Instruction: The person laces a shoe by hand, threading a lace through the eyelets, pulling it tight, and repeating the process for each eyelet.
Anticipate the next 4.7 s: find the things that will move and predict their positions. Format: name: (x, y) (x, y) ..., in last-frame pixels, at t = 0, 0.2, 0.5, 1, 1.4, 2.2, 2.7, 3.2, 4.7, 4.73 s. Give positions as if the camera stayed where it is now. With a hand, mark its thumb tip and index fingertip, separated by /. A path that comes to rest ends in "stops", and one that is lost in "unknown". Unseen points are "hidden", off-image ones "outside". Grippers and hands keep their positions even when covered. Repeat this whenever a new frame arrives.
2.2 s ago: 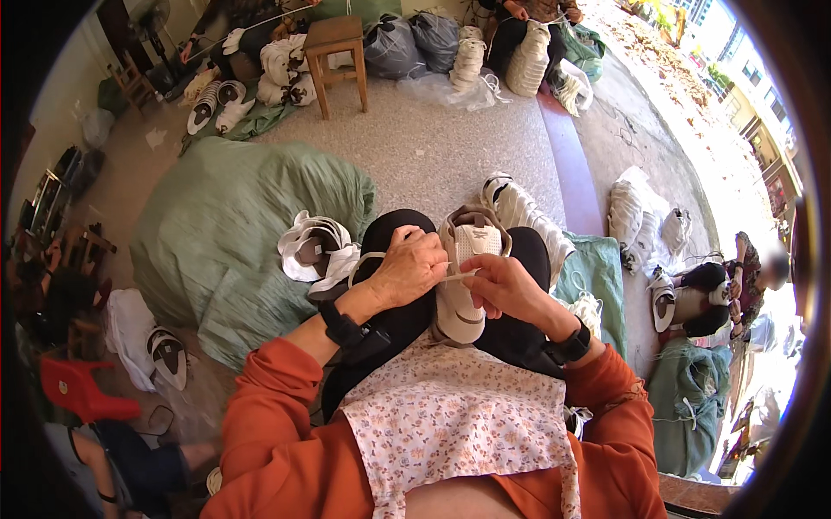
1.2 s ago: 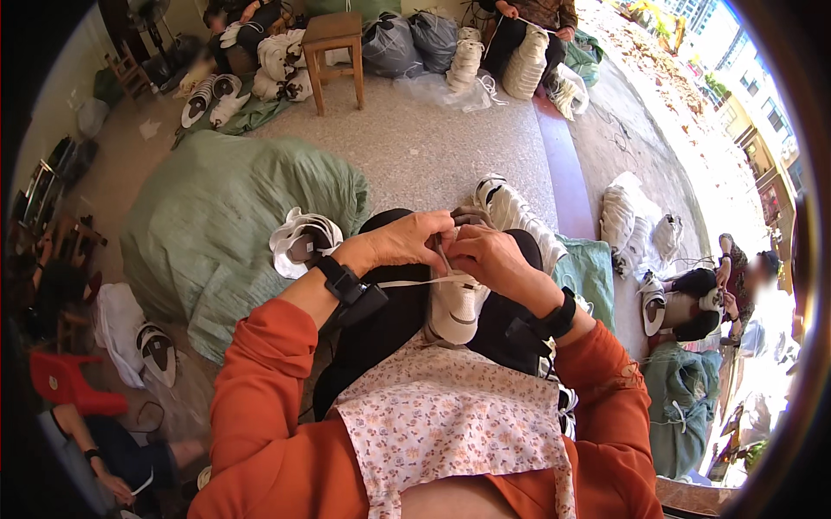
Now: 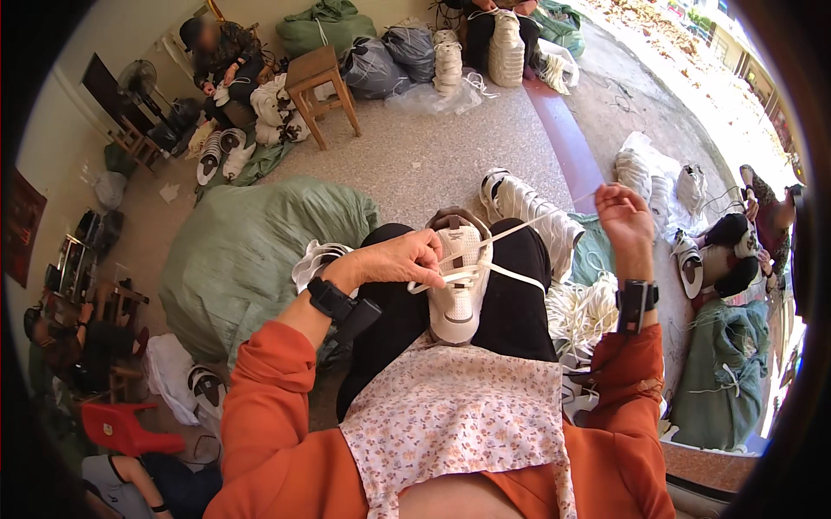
flat white shoelace: (470, 257) (482, 254) (486, 256) (487, 259) (507, 293) (451, 268) (462, 268) (469, 270) (461, 273) (460, 273)
left hand: (440, 285)/(426, 282) (437, 293)/(430, 283) (462, 280)/(468, 248) (447, 277)/(446, 252) (463, 316)/(460, 306) (130, 306)/(139, 304) (368, 254)/(382, 245) (441, 257)/(440, 258) (448, 246)/(447, 238) (446, 242)/(445, 235)
right hand: (631, 191)/(625, 190) (690, 226)/(688, 222) (724, 230)/(720, 236) (781, 263)/(776, 237) (767, 245)/(754, 195) (564, 247)/(546, 253) (703, 271)/(699, 261) (608, 256)/(606, 240) (488, 268)/(488, 261) (492, 265)/(491, 258)

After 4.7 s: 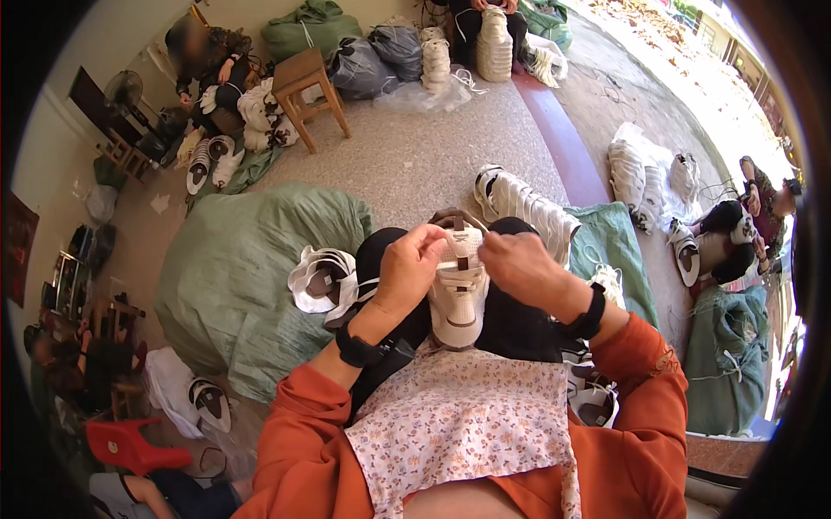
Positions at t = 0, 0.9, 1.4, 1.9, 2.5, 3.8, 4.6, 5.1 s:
flat white shoelace: (461, 275) (474, 264) (462, 273) (464, 273) (470, 269) (462, 270) (447, 260) (457, 268)
left hand: (445, 244)/(444, 237) (442, 267)/(438, 259) (436, 277)/(434, 267) (433, 272)/(440, 258) (441, 271)/(433, 259) (452, 267)/(451, 260) (204, 243)/(205, 243) (427, 278)/(425, 260)
right hand: (493, 266)/(492, 259) (516, 245)/(513, 235) (475, 259)/(481, 252) (487, 251)/(495, 246) (491, 244)/(482, 232) (478, 267)/(477, 260) (521, 233)/(518, 229) (485, 275)/(484, 267)

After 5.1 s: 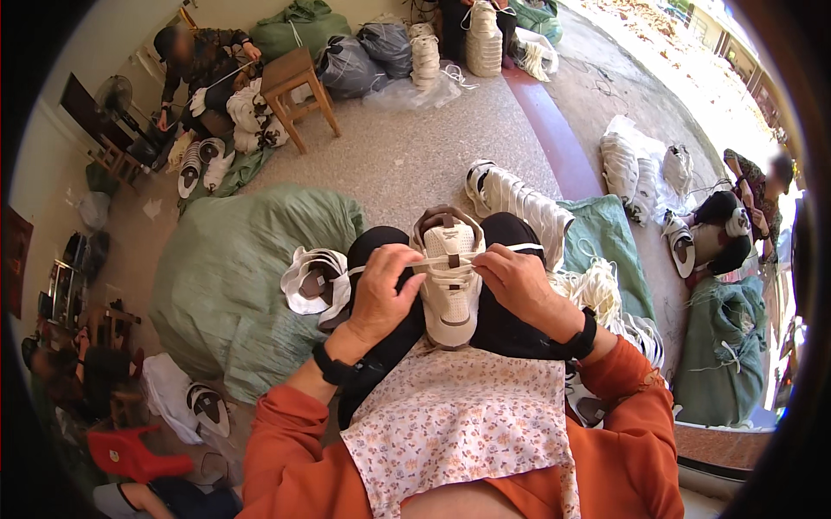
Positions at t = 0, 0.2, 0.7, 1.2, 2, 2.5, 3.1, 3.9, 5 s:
flat white shoelace: (451, 266) (452, 265) (452, 272) (461, 262) (443, 262) (445, 263) (455, 261) (466, 265) (475, 267)
left hand: (420, 277)/(418, 258) (438, 266)/(439, 249) (443, 265)/(441, 260) (432, 264)/(425, 269) (272, 305)/(283, 313) (240, 298)/(251, 297) (381, 255)/(383, 234) (466, 253)/(468, 247) (466, 255)/(467, 248)
right hand: (479, 272)/(478, 265) (478, 272)/(474, 263) (477, 265)/(471, 258) (495, 259)/(497, 243) (502, 246)/(493, 242) (620, 253)/(613, 249) (582, 242)/(574, 240) (484, 259)/(484, 259) (480, 261)/(478, 241)

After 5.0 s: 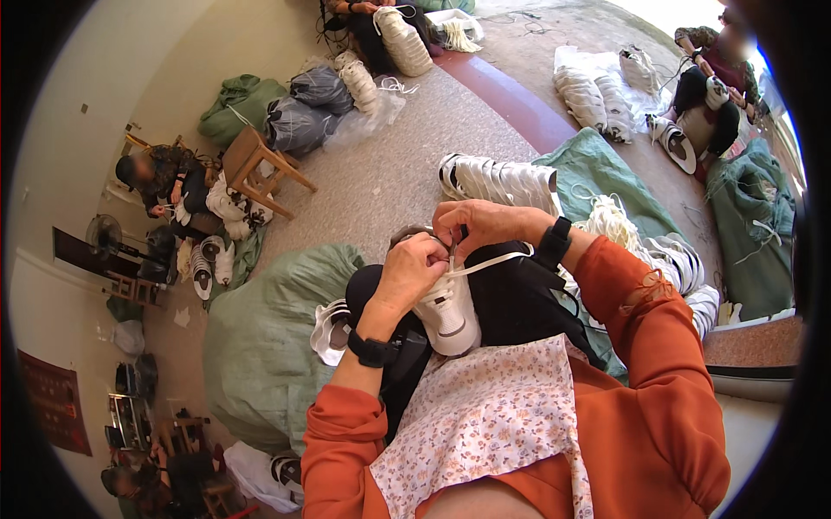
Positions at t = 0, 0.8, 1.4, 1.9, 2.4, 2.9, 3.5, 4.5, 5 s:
flat white shoelace: (457, 271) (421, 276) (438, 271) (431, 274) (416, 279) (402, 300) (427, 285) stops
left hand: (443, 263)/(442, 256) (256, 273)/(252, 270) (417, 262)/(406, 250) (408, 310)/(420, 312) (303, 317)/(313, 307) (256, 345)/(265, 330) (405, 286)/(407, 289) (402, 286)/(408, 293) (409, 287)/(394, 269)
right hand: (460, 263)/(450, 246) (457, 242)/(456, 233) (462, 262)/(470, 273) (483, 254)/(472, 252) (470, 235)/(463, 234) (426, 283)/(429, 277) (423, 269)/(421, 264) stops

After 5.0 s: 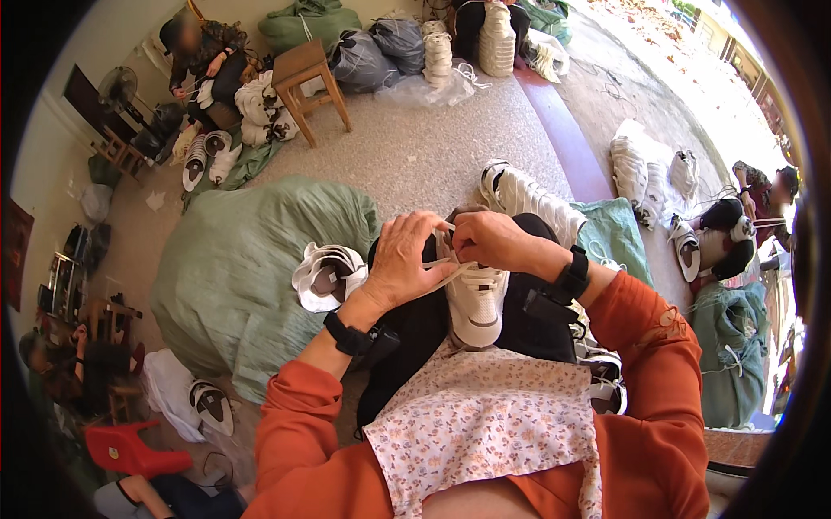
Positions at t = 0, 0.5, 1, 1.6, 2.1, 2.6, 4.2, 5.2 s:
flat white shoelace: (473, 270) (481, 259) (482, 250) (487, 244) (485, 245) (479, 250) (499, 252) (486, 251)
left hand: (451, 262)/(445, 239) (461, 271)/(458, 251) (458, 284)/(444, 273) (452, 263)/(446, 256) (465, 236)/(462, 227) (463, 232)/(453, 225) (469, 246)/(468, 242) (373, 239)/(374, 229)
right hand: (464, 255)/(464, 251) (488, 206)/(487, 208) (557, 157)/(552, 158) (589, 180)/(580, 172) (600, 182)/(584, 175) (600, 183)/(586, 177) (565, 146)/(548, 145) (584, 191)/(576, 191)

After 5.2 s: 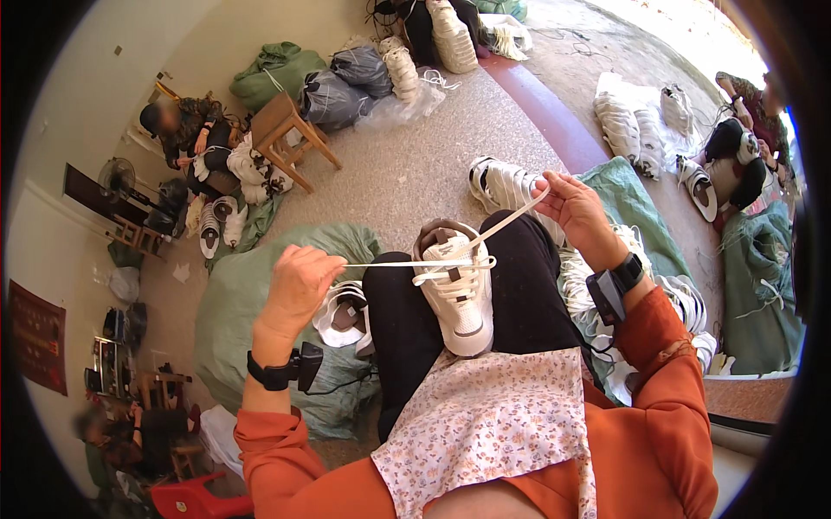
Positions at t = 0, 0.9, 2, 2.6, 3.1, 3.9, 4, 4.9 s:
left hand: (350, 278)/(349, 268) (361, 269)/(368, 256) (422, 271)/(424, 273) (432, 265)/(429, 258) (435, 274)/(430, 258) (439, 271)/(427, 267) (435, 265)/(427, 262) (460, 247)/(462, 240)
right hand: (551, 171)/(545, 174) (497, 259)/(498, 266) (495, 239)/(497, 251) (497, 233)/(499, 239) (439, 258)/(434, 255) (470, 217)/(475, 216) (475, 216)/(478, 215) (490, 255)/(492, 260)

